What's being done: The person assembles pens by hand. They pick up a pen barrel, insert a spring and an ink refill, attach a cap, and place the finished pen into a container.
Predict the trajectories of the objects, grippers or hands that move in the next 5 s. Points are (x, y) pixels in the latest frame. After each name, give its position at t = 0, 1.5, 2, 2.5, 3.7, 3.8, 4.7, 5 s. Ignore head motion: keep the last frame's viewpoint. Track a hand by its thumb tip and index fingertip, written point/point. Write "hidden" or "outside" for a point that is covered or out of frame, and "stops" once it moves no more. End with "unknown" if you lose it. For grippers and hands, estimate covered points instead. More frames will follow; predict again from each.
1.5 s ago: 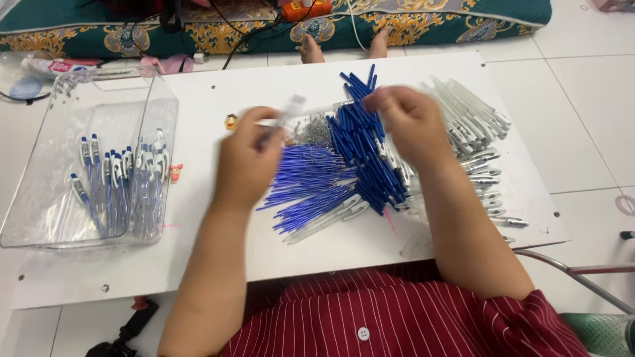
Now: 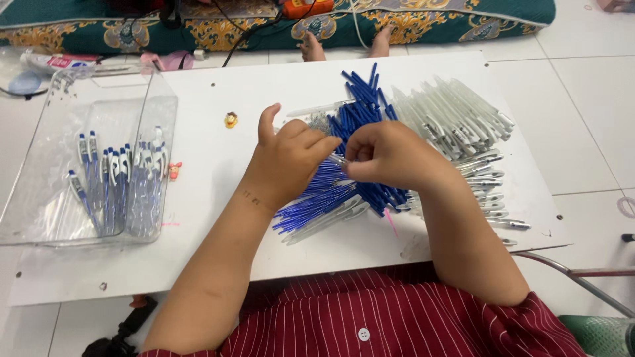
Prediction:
clear pen barrel with white clip: (336, 159) (305, 137) (301, 135) (300, 132) (304, 140) (296, 138) (295, 121) (283, 114)
small metal spring: hidden (320, 141) (323, 145) (322, 137) (326, 130) hidden hidden hidden
left hand: (325, 145)/(333, 144) (314, 145)/(318, 143) (312, 135)/(316, 148) (311, 132)/(315, 150) (296, 147)/(302, 135) (296, 139)/(302, 130) (294, 124)/(296, 138) (282, 119)/(289, 134)
right hand: (347, 169)/(350, 162) (328, 142)/(324, 142) (328, 149)/(329, 138) (328, 141)/(327, 140) (337, 140)/(328, 126) (338, 134)/(332, 115) (321, 179)/(319, 176) (330, 161)/(322, 161)

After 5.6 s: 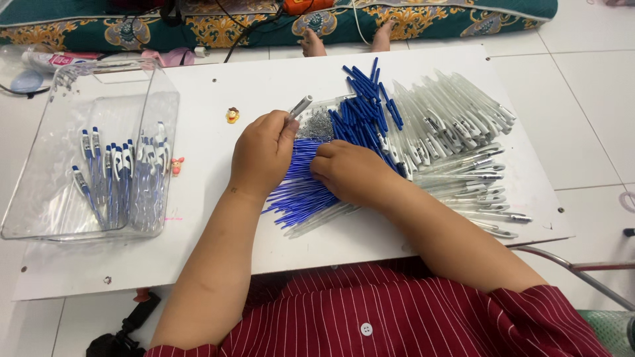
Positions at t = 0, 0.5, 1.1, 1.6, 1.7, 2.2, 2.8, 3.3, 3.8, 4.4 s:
clear pen barrel with white clip: (295, 113) (300, 114) (316, 134) (301, 132) (302, 132) (304, 127) (312, 136) stops
thin blue ink refill: (306, 171) (371, 92) (376, 94) hidden hidden hidden hidden hidden hidden hidden
dark blue pen plunger cap: hidden hidden hidden hidden (350, 145) (354, 128) (374, 104) (354, 108) (346, 119) (342, 123)
left hand: (291, 117)/(293, 131) (298, 122)/(300, 139) (315, 138)/(316, 152) (309, 131)/(306, 135) (311, 131)/(307, 135) (308, 122)/(312, 134) (317, 142)/(318, 142) (313, 139)/(317, 130) stops
right hand: (323, 178)/(317, 173) (364, 108)/(358, 113) (348, 115)/(350, 104) (346, 148)/(349, 138) (348, 149)/(352, 142) (353, 126)/(349, 116) (375, 110)/(371, 71) (369, 93)/(366, 94) (352, 103)/(352, 115) (350, 112)/(345, 121)

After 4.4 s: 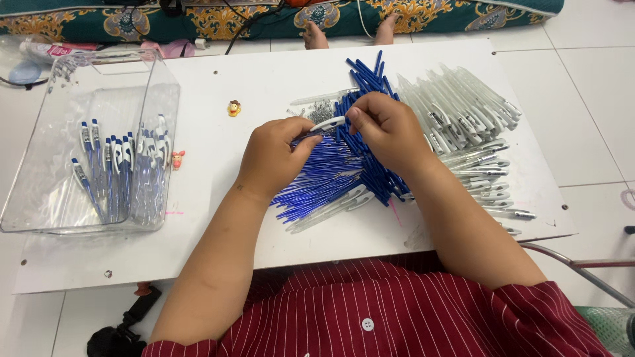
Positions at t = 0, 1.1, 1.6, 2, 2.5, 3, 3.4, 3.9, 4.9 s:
clear pen barrel with white clip: (316, 129) (323, 134) (173, 99) (117, 150) (123, 166) stops
clear pen barrel with white clip: hidden hidden hidden hidden hidden hidden (431, 122) (373, 107) (281, 117)
left hand: (317, 136)/(320, 128) (319, 140)/(323, 136) (173, 113)/(170, 97) (112, 152)/(105, 146) (264, 130)/(263, 120) (260, 136)/(262, 132) (264, 135)/(265, 131) (309, 139)/(312, 112) (274, 123)/(277, 117)
right hand: (356, 107)/(351, 117) (353, 103)/(356, 136) (404, 83)/(406, 87) (414, 114)/(428, 118) (441, 112)/(451, 111) (438, 125)/(443, 116) (437, 121)/(441, 117) (392, 125)/(395, 118) (311, 149)/(290, 143)

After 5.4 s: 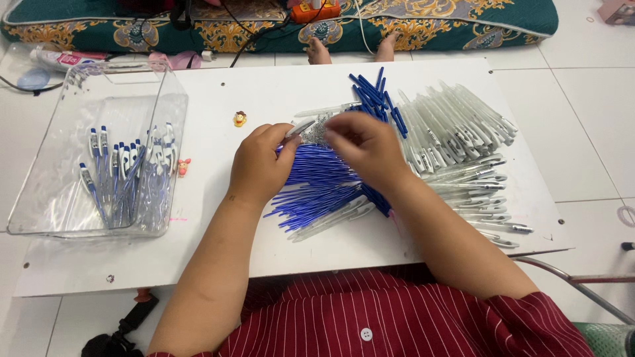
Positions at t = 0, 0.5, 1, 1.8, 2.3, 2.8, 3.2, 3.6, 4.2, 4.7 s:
clear pen barrel with white clip: (295, 133) (307, 137) (305, 136) (288, 129) (280, 120) (311, 141) (306, 137) (306, 138) (301, 142) (312, 146)
small metal spring: (325, 130) (333, 119) (327, 122) hidden hidden hidden hidden hidden hidden hidden
thin blue ink refill: hidden hidden hidden hidden (337, 143) (382, 99) hidden hidden hidden hidden
left hand: (292, 137)/(296, 130) (312, 143)/(316, 141) (310, 142)/(315, 142) (289, 132)/(291, 137) (282, 129)/(285, 141) (314, 147)/(313, 157) (310, 143)/(306, 151) (306, 141)/(302, 154) (314, 141)/(313, 144) (317, 154)/(321, 152)
right hand: (326, 134)/(324, 125) (342, 120)/(343, 111) (330, 132)/(330, 113) (321, 174)/(320, 170) (337, 140)/(334, 136) (371, 110)/(365, 107) (346, 139)/(343, 129) (362, 151)/(365, 150) (334, 140)/(333, 145) (329, 141)/(324, 129)

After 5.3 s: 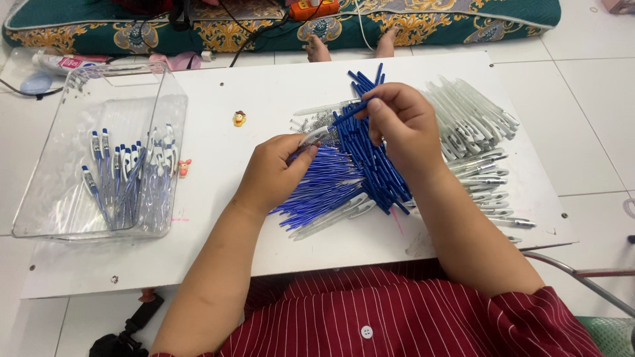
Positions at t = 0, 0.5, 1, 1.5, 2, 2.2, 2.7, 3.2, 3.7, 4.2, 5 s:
clear pen barrel with white clip: (307, 143) (308, 143) (310, 146) (298, 137) (107, 162) (112, 165) (129, 175) stops
dark blue pen plunger cap: (348, 114) (345, 119) (334, 134) hidden hidden hidden hidden hidden hidden hidden hidden
clear pen barrel with white clip: hidden hidden hidden hidden hidden hidden (426, 136) (333, 158) (313, 141) (309, 135) (311, 141)
left hand: (312, 148)/(317, 146) (313, 146)/(317, 144) (312, 153)/(316, 149) (306, 142)/(308, 136) (111, 156)/(103, 173) (142, 148)/(125, 136) (260, 132)/(269, 127) (328, 168)/(337, 134) (309, 142)/(308, 138) (302, 132)/(309, 135) (304, 138)/(309, 151)
right hand: (373, 103)/(367, 95) (366, 110)/(358, 103) (339, 132)/(331, 134) (349, 114)/(341, 108) (414, 109)/(420, 114) (427, 122)/(439, 121) (430, 131)/(436, 126) (348, 161)/(343, 155) (337, 126)/(334, 122) (340, 124)/(333, 119) (338, 134)/(337, 136)

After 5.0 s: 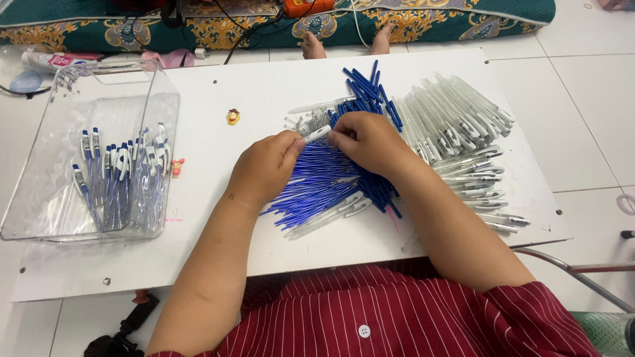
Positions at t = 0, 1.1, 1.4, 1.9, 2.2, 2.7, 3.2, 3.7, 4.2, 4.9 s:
clear pen barrel with white clip: (307, 140) (303, 139) (303, 139) (306, 140) (306, 139) (307, 140) (310, 140) (307, 138) (307, 141) (285, 115)
small metal spring: hidden hidden hidden hidden hidden hidden (326, 140) (336, 117) (331, 123) hidden
left hand: (299, 137)/(305, 150) (297, 137)/(298, 146) (297, 138)/(299, 147) (299, 138)/(301, 154) (297, 136)/(303, 150) (299, 137)/(304, 150) (318, 156)/(317, 149) (310, 147)/(312, 152) (307, 150)/(311, 155) (284, 125)/(291, 126)
right hand: (335, 133)/(333, 135) (332, 133)/(328, 133) (338, 140)/(334, 126) (337, 152)/(338, 152) (345, 134)/(338, 135) (345, 142)/(337, 137) (327, 140)/(328, 142) (343, 111)/(340, 111) (333, 119)/(330, 121) (321, 161)/(317, 159)

